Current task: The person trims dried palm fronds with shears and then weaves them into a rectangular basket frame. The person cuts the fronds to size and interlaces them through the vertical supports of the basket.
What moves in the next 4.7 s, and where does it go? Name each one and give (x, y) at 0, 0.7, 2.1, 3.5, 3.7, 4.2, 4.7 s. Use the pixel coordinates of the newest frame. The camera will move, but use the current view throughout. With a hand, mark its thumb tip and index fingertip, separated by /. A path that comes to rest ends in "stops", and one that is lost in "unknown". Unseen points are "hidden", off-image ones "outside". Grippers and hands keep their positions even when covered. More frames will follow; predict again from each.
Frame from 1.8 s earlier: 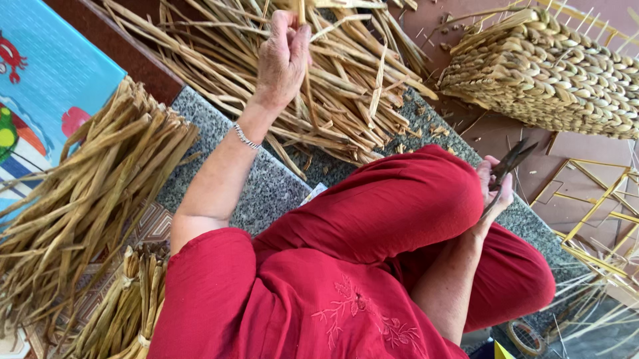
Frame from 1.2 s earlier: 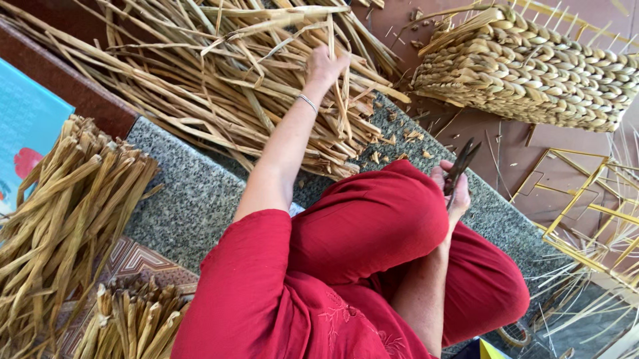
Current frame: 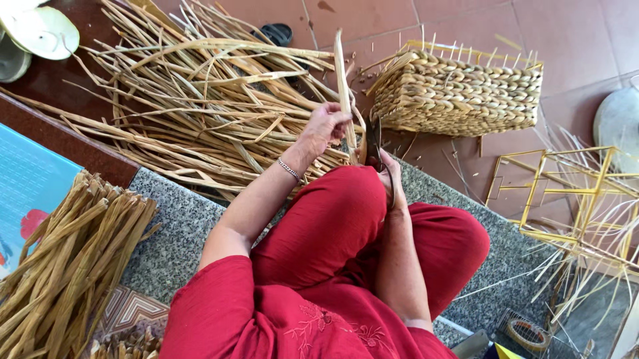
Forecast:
black metal shears: (375, 148) (447, 148) (424, 160) (436, 160) (442, 160) (438, 160) (431, 165)
bunch of dried palm fronds: (344, 100) (412, 185) (393, 125) (390, 137) (389, 141) (387, 143) (377, 126)
left hand: (349, 114)/(346, 112) (387, 160)/(419, 159) (395, 137)/(389, 138) (385, 147)/(379, 144) (381, 148)/(375, 142) (378, 147)/(373, 141) (365, 122)/(367, 120)
right hand: (356, 166)/(361, 149) (448, 149)/(439, 141) (430, 156)/(412, 147) (440, 162)/(424, 146) (444, 159)/(432, 144) (444, 162)/(420, 155) (435, 163)/(416, 167)

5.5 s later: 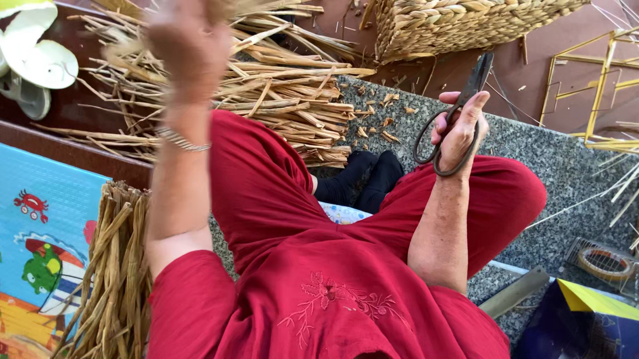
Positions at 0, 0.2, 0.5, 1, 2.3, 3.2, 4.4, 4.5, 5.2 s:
black metal shears: (459, 108) (452, 102) (448, 104) (397, 113) (391, 109) (398, 104) (392, 109) (392, 108) (385, 112)
bunch of dried palm fronds: (190, 25) (275, 77) (275, 100) (329, 82) (243, 28) (319, 78) (281, 44) (302, 48) (304, 60)
left hand: (215, 0)/(210, 5) (260, 87)/(260, 84) (268, 105)/(267, 96) (333, 97)/(336, 91) (238, 18)/(223, 27) (322, 91)/(322, 93) (270, 59)/(269, 52) (287, 62)/(287, 56) (289, 73)/(289, 66)
right hand: (490, 97)/(444, 100) (476, 93)/(436, 99) (468, 94)/(431, 100) (400, 97)/(382, 105) (397, 104)/(379, 107) (401, 102)/(382, 104) (394, 108)/(381, 109) (392, 109)/(379, 110) (387, 108)/(372, 112)

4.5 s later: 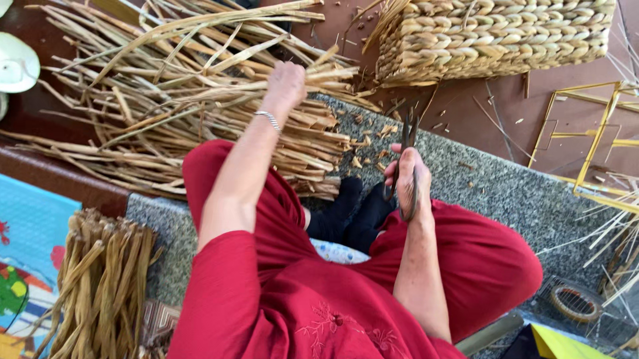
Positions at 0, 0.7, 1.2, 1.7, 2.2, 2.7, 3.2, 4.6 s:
black metal shears: (407, 148) (399, 150) (435, 170) (470, 198) (474, 207) (445, 203) (450, 202) (477, 216)
bunch of dried palm fronds: (315, 74) (315, 85) (367, 136) (391, 156) (412, 170) (409, 160) (412, 165) (394, 175)
left hand: (298, 85)/(299, 80) (298, 96)/(299, 90) (341, 154)/(340, 138) (381, 163)/(381, 155) (400, 182)/(413, 157) (415, 167)/(419, 150) (409, 181)/(410, 168) (383, 205)/(395, 190)
right hand: (409, 150)/(392, 148) (403, 147)/(385, 148) (442, 142)/(444, 132) (468, 176)/(473, 163) (459, 187)/(474, 176) (421, 184)/(435, 173) (424, 187)/(441, 173) (449, 204)/(485, 184)

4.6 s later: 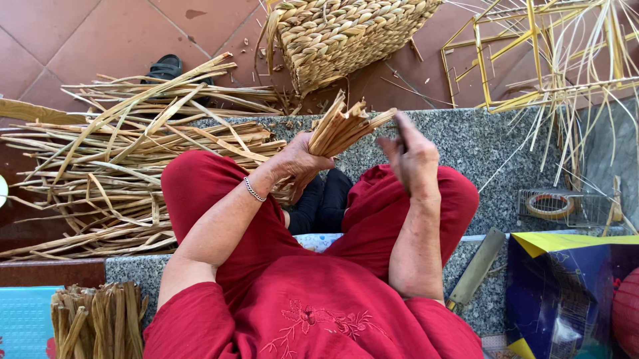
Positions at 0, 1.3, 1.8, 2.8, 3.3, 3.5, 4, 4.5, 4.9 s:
black metal shears: (404, 138) (378, 144) (378, 143) (378, 146) (377, 145) (380, 148) (377, 148) (395, 138) (354, 138)
bunch of dried palm fronds: (332, 136) (324, 124) (323, 125) (313, 121) (308, 120) (307, 120) (308, 120) (316, 116) (314, 119)
left hand: (333, 165)/(339, 148) (329, 143)/(330, 132) (327, 146)/(329, 139) (322, 141)/(325, 132) (315, 139)/(321, 129) (312, 140)/(320, 129) (314, 140)/(321, 130) (323, 131)/(323, 106) (323, 127)/(325, 126)
right hand: (378, 137)/(399, 107) (376, 140)/(368, 140) (382, 140)/(368, 143) (381, 140)/(366, 136) (379, 145)/(366, 145) (384, 147)/(365, 140) (381, 147)/(366, 153) (415, 144)/(380, 127) (356, 140)/(344, 145)

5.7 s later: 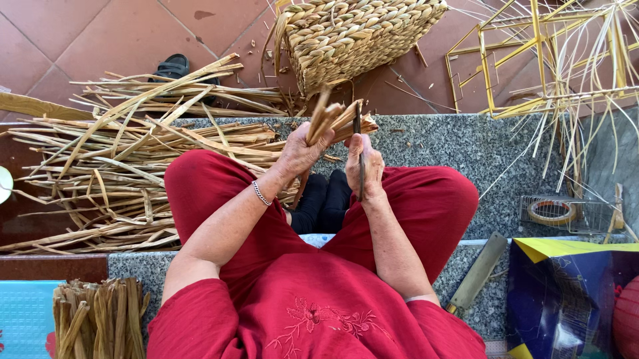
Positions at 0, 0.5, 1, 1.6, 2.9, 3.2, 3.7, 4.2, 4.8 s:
black metal shears: (358, 138) (362, 141) (363, 141) (368, 142) (352, 137) (351, 137) (370, 136) (371, 134) (393, 130)
bunch of dried palm fronds: (326, 125) (319, 126) (320, 123) (314, 125) (319, 125) (316, 123) (313, 125) (319, 133) (299, 114)
left hand: (331, 133)/(329, 131) (328, 136)/(323, 132) (330, 131)/(329, 123) (320, 134)/(319, 125) (324, 138)/(325, 132) (323, 137)/(325, 135) (320, 137)/(322, 135) (327, 156)/(327, 147) (307, 138)/(311, 127)
right hand: (357, 136)/(351, 141) (360, 137)/(356, 140) (378, 135)/(351, 150) (379, 134)/(362, 145) (352, 136)/(344, 142) (351, 137)/(340, 146) (381, 127)/(358, 137) (358, 129)/(354, 131) (390, 119)/(379, 117)

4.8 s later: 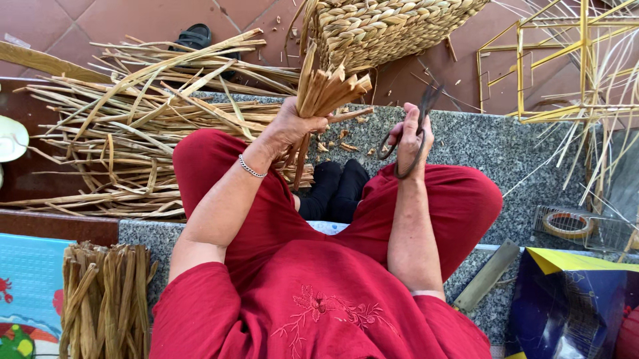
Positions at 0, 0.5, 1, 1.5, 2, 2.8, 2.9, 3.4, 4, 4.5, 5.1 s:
black metal shears: (417, 122) (408, 110) (390, 111) (386, 108) (402, 104) (442, 102) (437, 111) (518, 157) (533, 192) (559, 212) (565, 213)
bunch of dried palm fronds: (319, 98) (281, 62) (126, 89) (61, 95) (36, 97) (134, 82) (141, 81) (150, 94) (162, 111) (176, 99) (164, 101)
left hand: (326, 124)/(331, 112) (294, 88)/(291, 87) (77, 37)/(66, 42) (32, 58)/(24, 61) (47, 79)/(46, 81) (67, 93)/(74, 92) (71, 94)/(80, 94) unknown
right hand: (415, 109)/(403, 107) (408, 100)/(395, 98) (375, 104)/(376, 101) (368, 106)/(372, 102) (384, 104)/(388, 97) (429, 101)/(424, 94) (430, 101)/(422, 92) (535, 159)/(510, 151) (547, 189)/(521, 181) (573, 215)/(549, 202) (574, 215)/(551, 198)

